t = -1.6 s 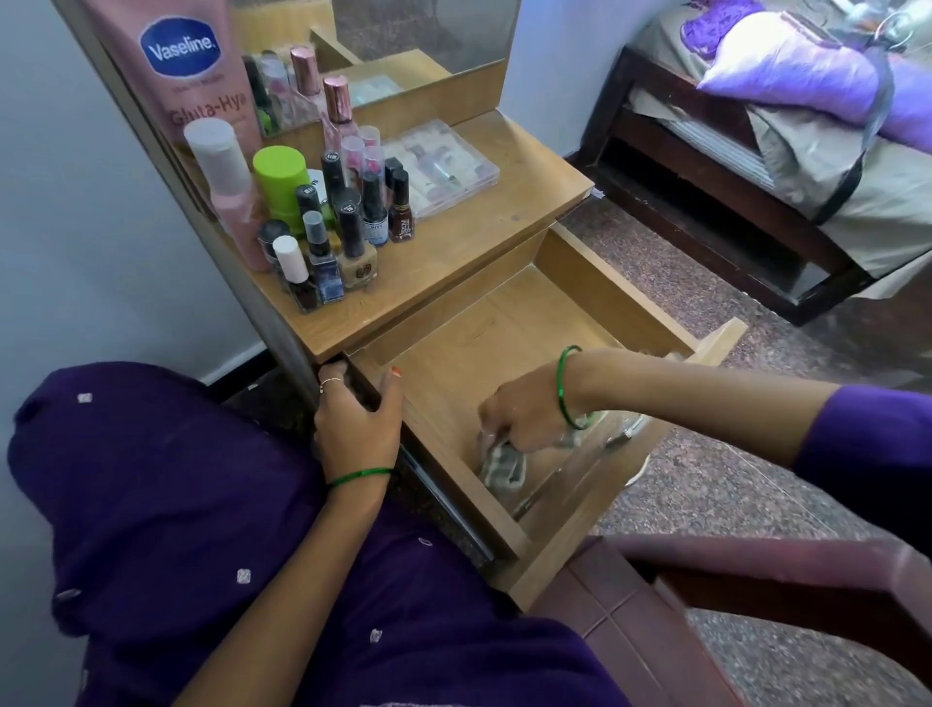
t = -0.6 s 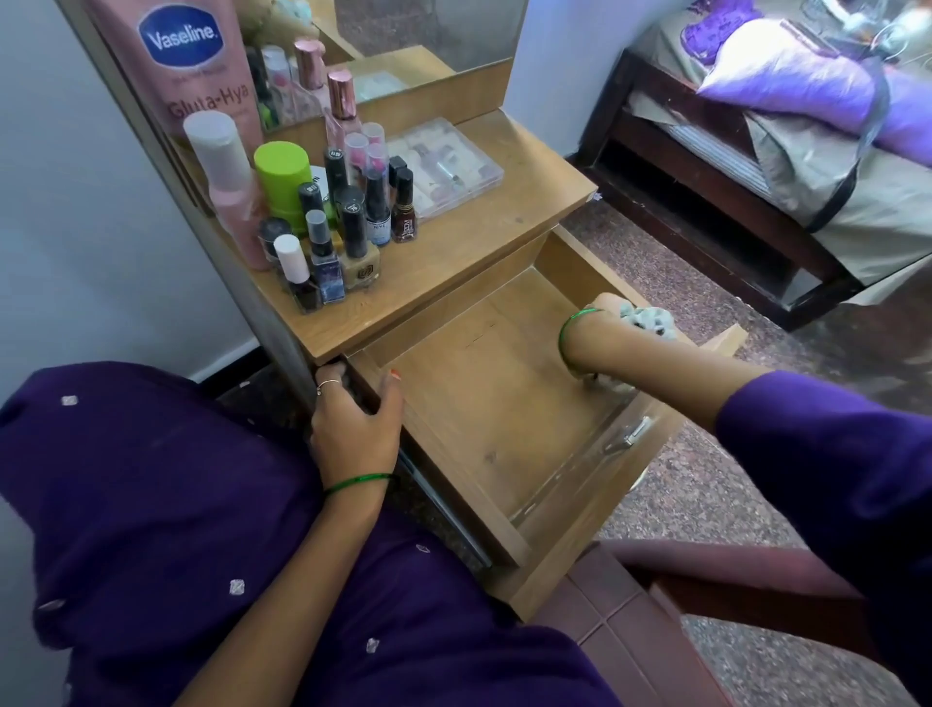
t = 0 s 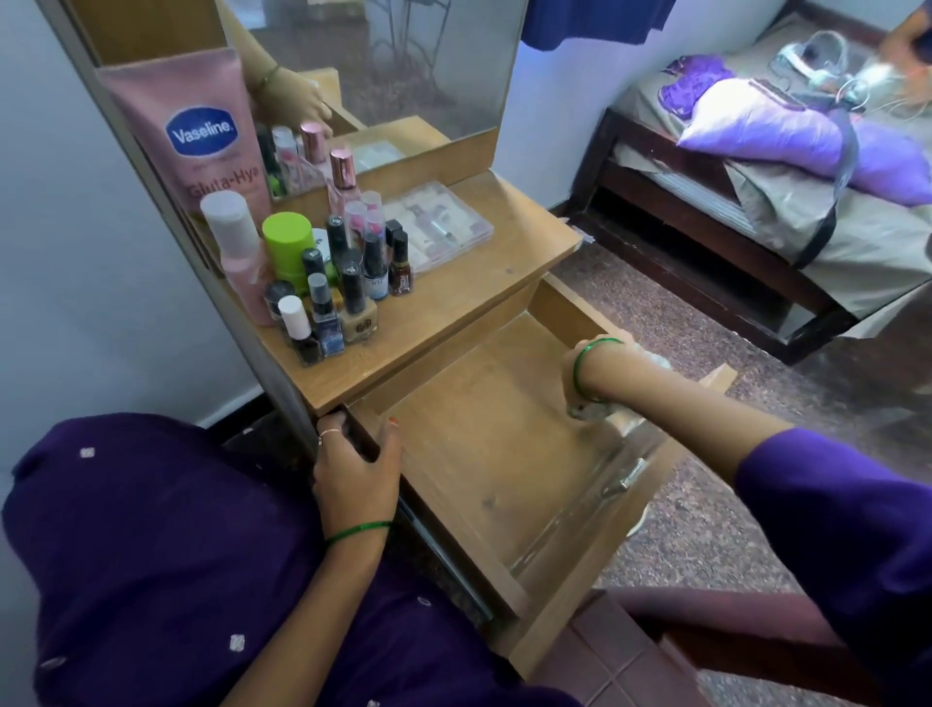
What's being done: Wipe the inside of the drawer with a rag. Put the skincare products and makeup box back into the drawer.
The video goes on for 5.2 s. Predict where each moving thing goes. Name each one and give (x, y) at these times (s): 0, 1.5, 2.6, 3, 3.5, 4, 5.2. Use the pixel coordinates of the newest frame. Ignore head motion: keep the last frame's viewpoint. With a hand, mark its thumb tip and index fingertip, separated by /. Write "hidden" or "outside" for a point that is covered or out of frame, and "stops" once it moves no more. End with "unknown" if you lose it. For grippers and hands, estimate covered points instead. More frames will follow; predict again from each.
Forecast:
green striped rag: (600, 405) (493, 189) stops
clear plastic makeup box: (437, 226) (437, 226) (528, 221) (540, 372) (521, 358) (525, 345) (494, 374)
right hand: (584, 404)/(600, 405) (476, 243)/(470, 238) (567, 217)/(565, 216) (571, 369)/(570, 370) (547, 368)/(564, 368) (508, 368)/(507, 349) (505, 248)/(507, 251)

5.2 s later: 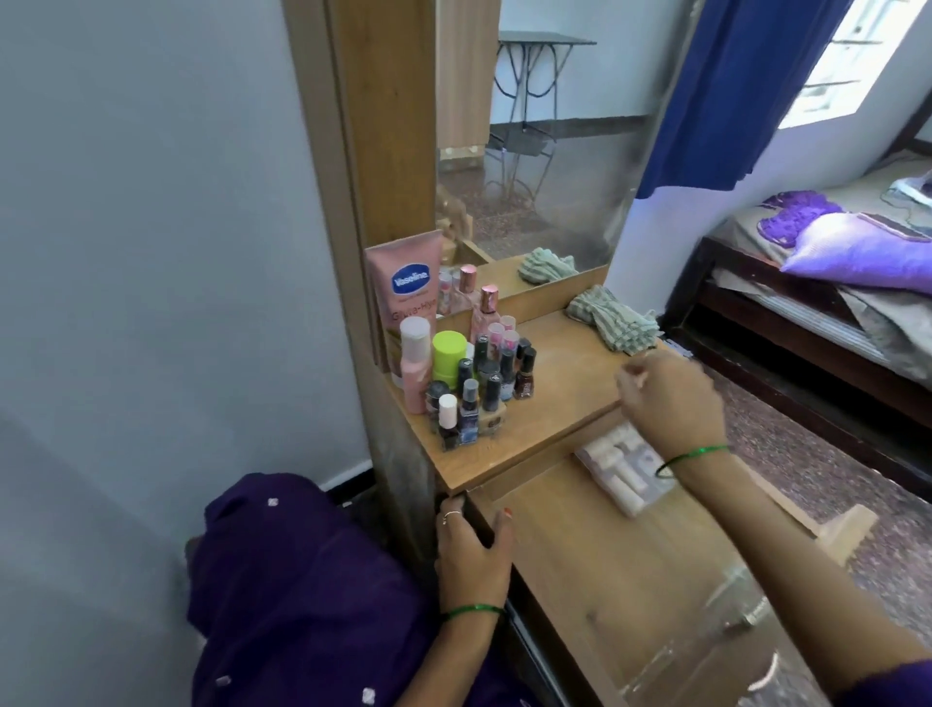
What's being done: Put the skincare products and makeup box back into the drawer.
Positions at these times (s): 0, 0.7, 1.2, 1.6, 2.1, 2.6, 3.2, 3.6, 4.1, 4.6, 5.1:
pink Vaseline tube: (411, 292) (397, 282) (440, 206) (621, 410) (555, 542) (582, 601) (572, 593) (558, 575) stops
pink bottle with white cap: (415, 364) (415, 364) (415, 364) (415, 364) (415, 364) (415, 364) (415, 364) (415, 364) (415, 364) (399, 366) (608, 471)
right hand: (622, 368)/(623, 370) (364, 284)/(424, 214) (387, 198)/(492, 111) (610, 466)/(667, 314) (616, 571)/(578, 593) (599, 596)/(550, 558) (607, 646)/(549, 533) (583, 625)/(532, 515) (456, 353)/(449, 334) (387, 337)/(394, 321) (582, 420)/(598, 418)

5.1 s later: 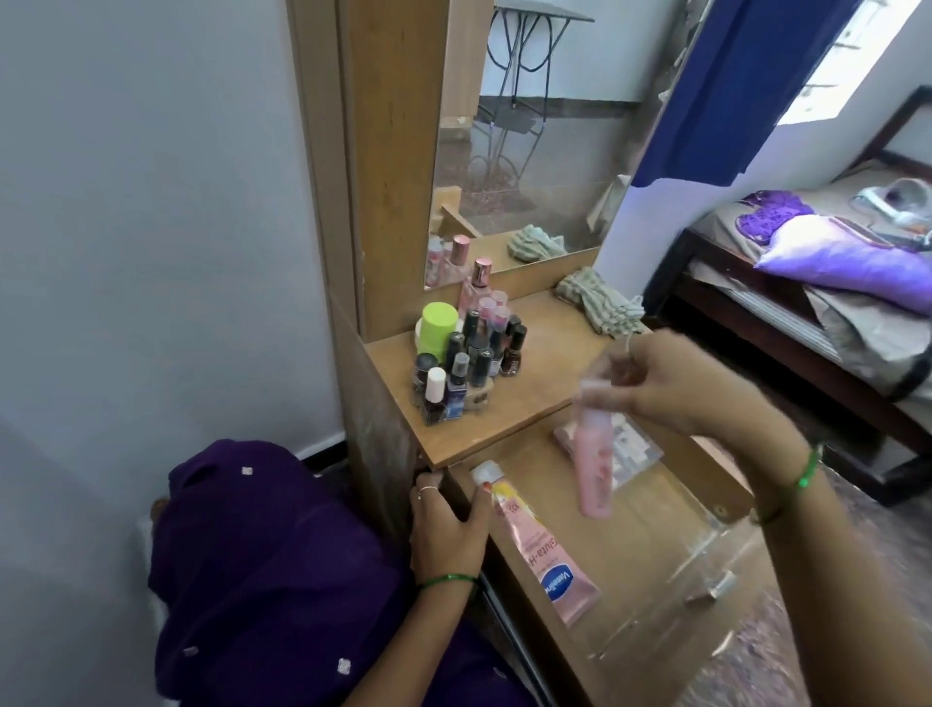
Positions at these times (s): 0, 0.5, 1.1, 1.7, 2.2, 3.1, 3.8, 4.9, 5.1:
pink bottle with white cap: (593, 449) (549, 501) (542, 493) stops
lime green bottle: (437, 329) (437, 329) (437, 329) (437, 329) (436, 324) (669, 360) (557, 461) (549, 467) (550, 468)
right hand: (572, 397)/(587, 396) (514, 459)/(539, 448) (574, 535)/(551, 487) (545, 452)/(533, 418) (406, 315)/(433, 278) (694, 299)/(671, 316) (550, 470)/(568, 443) (558, 478)/(570, 465) (558, 477)/(571, 465)

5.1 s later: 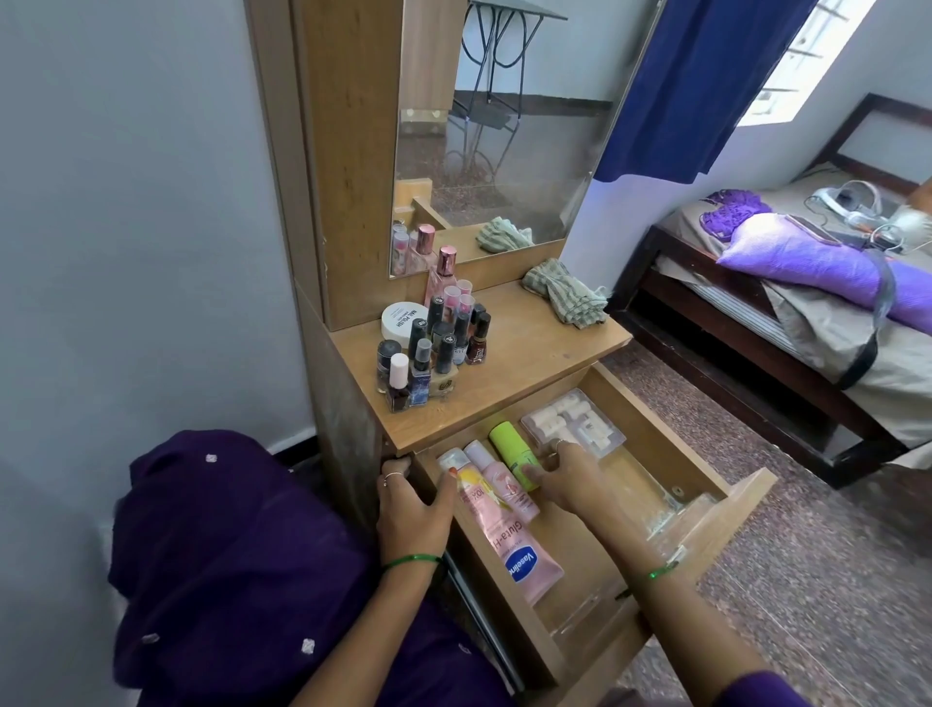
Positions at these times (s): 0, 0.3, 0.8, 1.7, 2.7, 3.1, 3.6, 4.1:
clear pink bottle with metallic cap: (443, 277) (443, 277) (435, 275) (587, 272) (576, 553) stops
right hand: (524, 463)/(537, 451) (531, 400)/(540, 393) (416, 260)/(452, 269) (619, 247)/(618, 233) (554, 514)/(550, 513) stops

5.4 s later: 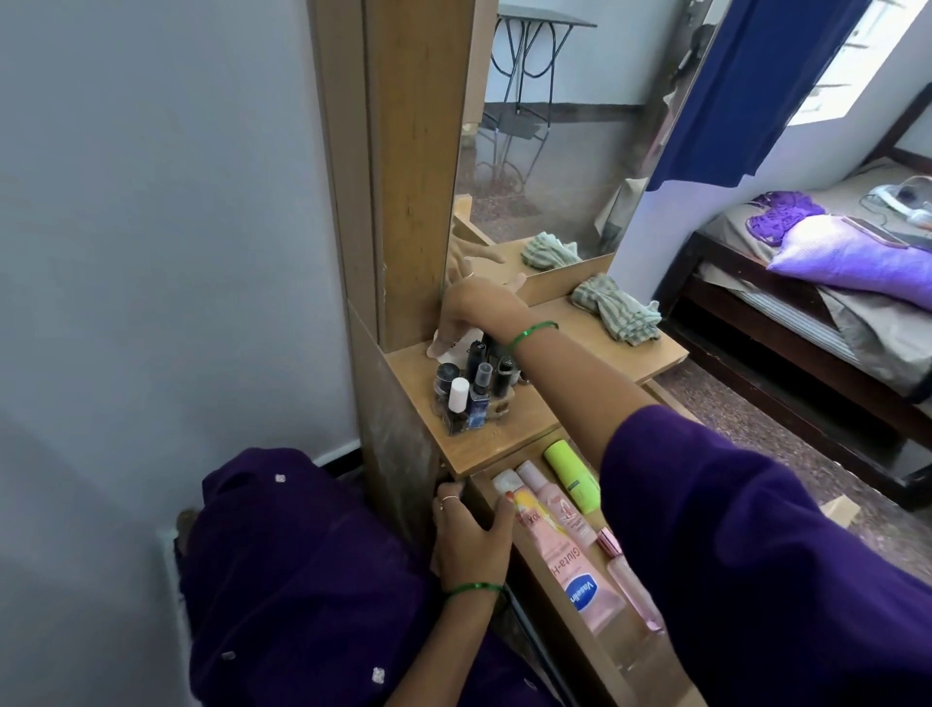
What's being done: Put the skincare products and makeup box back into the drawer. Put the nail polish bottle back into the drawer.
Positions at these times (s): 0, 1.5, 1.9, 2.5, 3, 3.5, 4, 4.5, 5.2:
small white round jar: (454, 347) (697, 469) (702, 500) (713, 499) stops
dark red nail polish bottle: (532, 361) (532, 361) (532, 361) (532, 361) (533, 359) (534, 360) (631, 420) (629, 503) (625, 505)
right hand: (416, 359)/(459, 292) (664, 495)/(687, 451) (686, 518)/(679, 486) (659, 466)/(668, 454) (532, 349)/(529, 311) (531, 346)/(545, 336) (630, 404)/(650, 400) (632, 496)/(644, 489) (543, 398)/(543, 360)

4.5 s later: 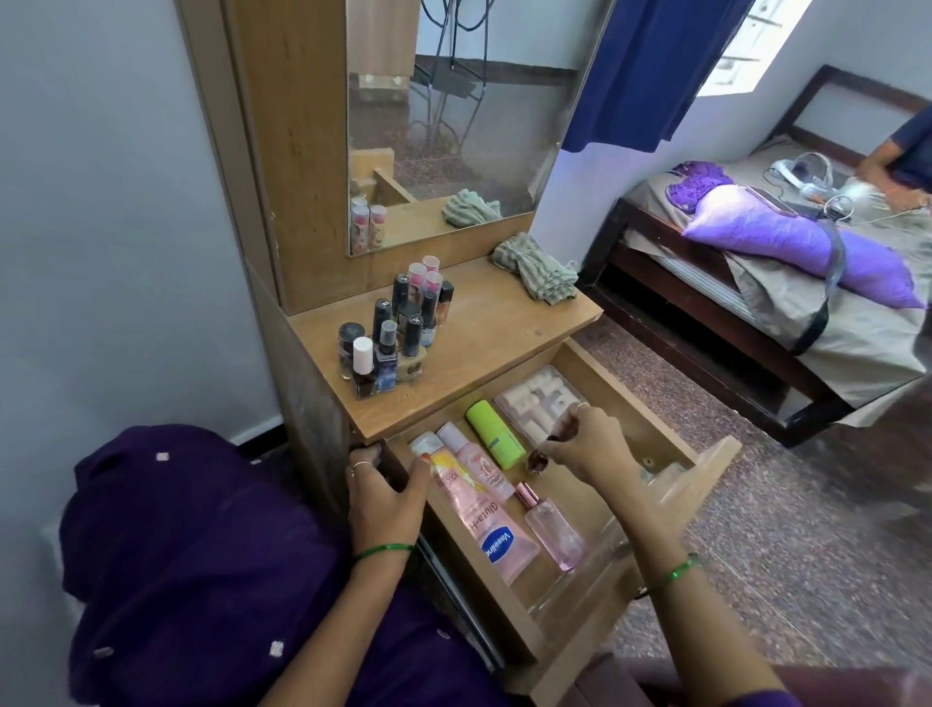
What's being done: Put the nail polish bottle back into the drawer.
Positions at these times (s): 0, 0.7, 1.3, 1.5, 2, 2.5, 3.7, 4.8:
beige nail polish bottle: (412, 354) (412, 354) (486, 377) (541, 413) (585, 423) (561, 463) (552, 473) (552, 473)
light blue nail polish bottle: (428, 324) (428, 324) (428, 324) (428, 324) (428, 324) (428, 324) (433, 332) (573, 448)
right hand: (547, 450)/(558, 442) (451, 356)/(452, 317) (474, 372)/(493, 360) (536, 408)/(552, 400) (582, 414)/(605, 415) (561, 452)/(581, 449) (441, 335)/(445, 322) (581, 437)/(584, 433)

